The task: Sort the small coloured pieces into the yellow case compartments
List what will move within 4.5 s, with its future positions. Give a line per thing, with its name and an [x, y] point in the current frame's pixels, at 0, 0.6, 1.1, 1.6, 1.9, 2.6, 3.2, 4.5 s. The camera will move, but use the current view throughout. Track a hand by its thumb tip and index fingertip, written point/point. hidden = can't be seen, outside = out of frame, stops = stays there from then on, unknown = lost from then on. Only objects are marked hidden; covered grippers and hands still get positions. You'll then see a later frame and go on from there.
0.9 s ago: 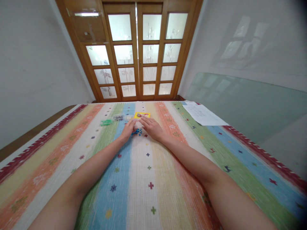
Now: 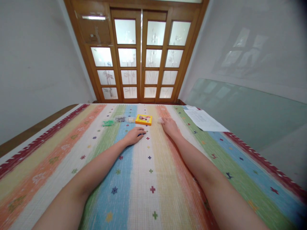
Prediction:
yellow plastic case with cartoon lid: [144, 119] [143, 119] [142, 119] [146, 122] [147, 122] [139, 114] [137, 114] [137, 115]
pile of small coloured pieces: [140, 133] [138, 132] [135, 130] [136, 132] [133, 132] stops
left hand: [144, 135]/[147, 134] [141, 133]/[142, 133] [138, 132]/[140, 131] [139, 133]/[139, 134] [138, 130]/[139, 129] [129, 121]/[126, 122] [124, 120]/[123, 118] [132, 119]/[133, 118]
right hand: [164, 123]/[163, 119] [150, 123]/[150, 118] [144, 123]/[143, 118] [151, 118]/[151, 118] [153, 117]/[151, 115] [153, 110]/[151, 109] [153, 112]/[151, 112] [142, 122]/[139, 116]

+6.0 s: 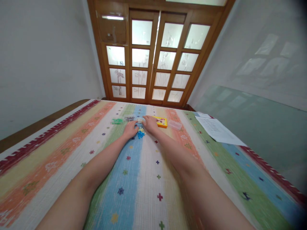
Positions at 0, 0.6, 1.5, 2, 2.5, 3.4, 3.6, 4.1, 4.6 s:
small clear plastic box: [141, 120] [143, 127] [147, 125] [145, 124] [145, 124] [140, 118] [142, 118] [147, 120] [147, 120]
clear plastic box for dark pieces: [130, 119] [130, 119] [130, 119] [130, 119] [130, 119] [130, 119] [131, 119] [128, 119] [142, 123]
left hand: [138, 128]/[139, 124] [143, 126]/[142, 120] [141, 127]/[144, 121] [137, 126]/[142, 120] [144, 127]/[144, 116] [128, 123]/[127, 118] [128, 123]/[127, 118] [128, 122]/[127, 117] [145, 124]/[141, 119]
right hand: [142, 122]/[143, 117] [146, 127]/[145, 124] [156, 123]/[152, 122] [153, 127]/[149, 123] [149, 128]/[146, 121] [142, 121]/[141, 118] [134, 122]/[134, 117] [130, 122]/[131, 117] [146, 126]/[145, 123]

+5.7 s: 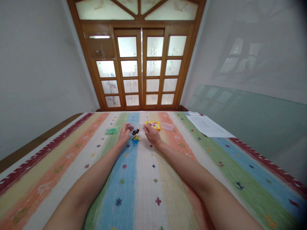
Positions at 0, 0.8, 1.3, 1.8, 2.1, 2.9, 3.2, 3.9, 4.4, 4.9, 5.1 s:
clear plastic box for dark pieces: [137, 127] [136, 128] [129, 127] [120, 127] [126, 126] [129, 126] stops
clear plastic box for green pieces: [111, 131] [111, 131] [111, 131] [111, 131] [112, 130] [114, 127] [125, 127] [136, 133] [135, 130] [133, 129] [132, 129]
left hand: [131, 130]/[131, 125] [134, 130]/[135, 124] [126, 125]/[127, 123] [117, 125]/[119, 126] [107, 129]/[108, 126] [117, 128]/[113, 124] [128, 129]/[125, 123] [135, 134]/[133, 126] [131, 133]/[132, 125] [126, 130]/[128, 127] [125, 128]/[127, 126]
right hand: [145, 130]/[142, 126] [140, 133]/[140, 125] [133, 132]/[130, 126] [127, 130]/[123, 126] [131, 129]/[128, 126] [130, 132]/[129, 125] [130, 130]/[128, 125] [142, 129]/[140, 127] [146, 127]/[142, 125] [142, 133]/[138, 130] [139, 135]/[136, 130]

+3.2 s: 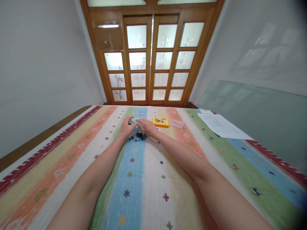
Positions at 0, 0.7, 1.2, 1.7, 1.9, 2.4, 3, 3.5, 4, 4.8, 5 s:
yellow plastic case with cartoon lid: [161, 122] [161, 122] [161, 122] [161, 122] [161, 122] [161, 122] [161, 122] [161, 122] [161, 122] [150, 122] [145, 121]
translucent pinkish plastic box: [177, 124] [177, 124] [177, 124] [177, 124] [177, 124] [177, 124] [172, 121] [172, 122] [170, 122] hidden hidden
small clear plastic box: [148, 121] [148, 121] [148, 121] [148, 121] [148, 121] [148, 121] [148, 121] [148, 121] [148, 121] [138, 122] [132, 122]
clear plastic box for dark pieces: [137, 121] [137, 121] [137, 121] [137, 121] [137, 121] [137, 121] [137, 121] [137, 121] [137, 121] [131, 122] [126, 121]
clear plastic box for green pieces: [133, 121] [144, 128] [144, 126] [141, 124] [140, 124] [146, 125] [126, 118] [125, 121] [123, 121] [115, 122] [109, 122]
left hand: [136, 123]/[133, 118] [143, 129]/[141, 121] [139, 128]/[140, 120] [134, 124]/[136, 122] [133, 122]/[135, 120] [143, 122]/[143, 118] [128, 118]/[126, 118] [124, 121]/[120, 118] [137, 125]/[137, 119] [130, 124]/[128, 120] [126, 123]/[123, 119]
right hand: [138, 125]/[135, 120] [150, 125]/[147, 122] [154, 123]/[151, 120] [150, 129]/[146, 126] [147, 130]/[144, 125] [147, 128]/[147, 120] [171, 120]/[170, 118] [171, 127]/[171, 121] [169, 125]/[168, 121] [157, 127]/[157, 122] [152, 126]/[152, 122]

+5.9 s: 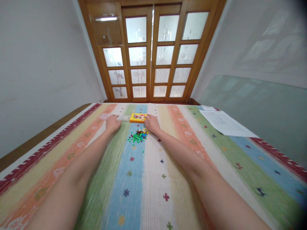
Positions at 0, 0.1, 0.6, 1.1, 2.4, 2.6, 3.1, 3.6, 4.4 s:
pile of small coloured pieces: [139, 136] [139, 136] [144, 135] [147, 130] [125, 131] [125, 131] [123, 135] [124, 135] [130, 131]
left hand: [120, 121]/[118, 117] [126, 124]/[125, 120] [148, 140]/[145, 128] [152, 131]/[149, 129] [116, 138]/[115, 130] [114, 137]/[114, 131] [100, 146]/[100, 139] [125, 138]/[123, 129] [132, 133]/[133, 129]
right hand: [145, 121]/[144, 118] [149, 122]/[146, 120] [153, 131]/[150, 129] [155, 128]/[152, 127] [137, 135]/[138, 127] [130, 132]/[131, 127] [120, 133]/[120, 131] [135, 142]/[131, 135] [131, 134]/[133, 129]

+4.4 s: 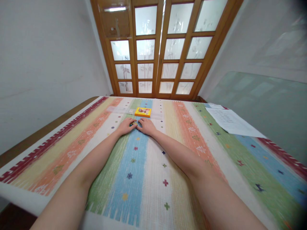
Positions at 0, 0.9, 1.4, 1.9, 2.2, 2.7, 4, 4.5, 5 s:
yellow plastic case with cartoon lid: [143, 112] [143, 112] [143, 112] [143, 112] [143, 112] [143, 112] [135, 111] stops
translucent pinkish plastic box: [157, 116] [156, 115] [155, 115] [155, 115] [155, 115] [155, 115] [147, 114] stops
small clear plastic box: [130, 112] [130, 112] [130, 112] [130, 112] [130, 112] [130, 112] [124, 110] stops
clear plastic box for green pieces: [113, 109] [113, 109] [114, 108] [113, 108] [116, 106] [118, 104] hidden [116, 106] [116, 106]
pile of small coloured pieces: [135, 123] [128, 122] [128, 122] [128, 122] [128, 122] [128, 122] [128, 122] [133, 122] [131, 118]
left hand: [137, 126]/[138, 122] [130, 115]/[130, 115] [116, 113]/[114, 108] [116, 109]/[113, 107] [118, 107]/[115, 105] [125, 110]/[122, 106] unknown
right hand: [136, 127]/[138, 123] [158, 120]/[159, 115] [158, 120]/[160, 115] [159, 120]/[160, 115] [158, 120]/[160, 115] [158, 120]/[159, 115] [150, 120]/[152, 112] [163, 125]/[161, 120] [152, 124]/[152, 116]

